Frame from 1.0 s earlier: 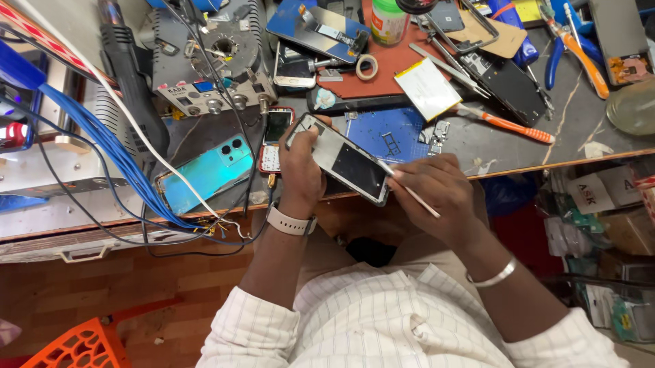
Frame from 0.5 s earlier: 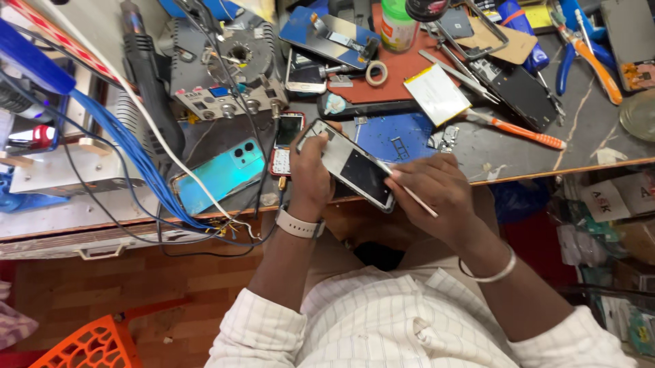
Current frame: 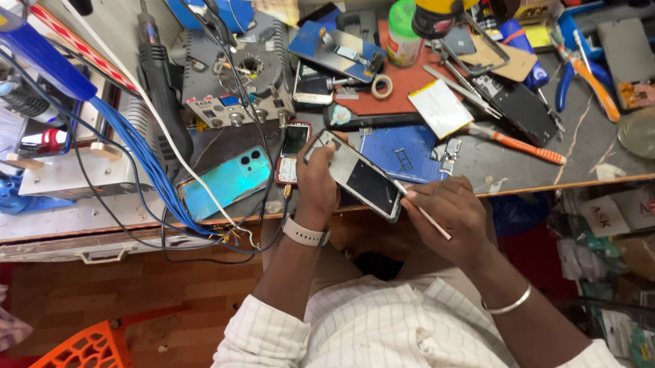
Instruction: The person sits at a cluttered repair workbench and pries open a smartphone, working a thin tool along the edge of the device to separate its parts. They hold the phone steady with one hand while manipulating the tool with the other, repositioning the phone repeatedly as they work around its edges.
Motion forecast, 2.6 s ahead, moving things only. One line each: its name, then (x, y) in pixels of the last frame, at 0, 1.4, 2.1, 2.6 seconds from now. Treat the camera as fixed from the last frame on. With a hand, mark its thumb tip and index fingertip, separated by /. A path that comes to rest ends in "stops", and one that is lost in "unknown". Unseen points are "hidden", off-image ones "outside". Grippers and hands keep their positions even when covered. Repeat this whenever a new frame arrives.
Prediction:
thin white-handled tool: (423, 211) (388, 187) (407, 202) (400, 197)
right hand: (402, 194)/(406, 191) (377, 180)/(379, 176) (388, 188)/(392, 185) (381, 184)/(384, 181)

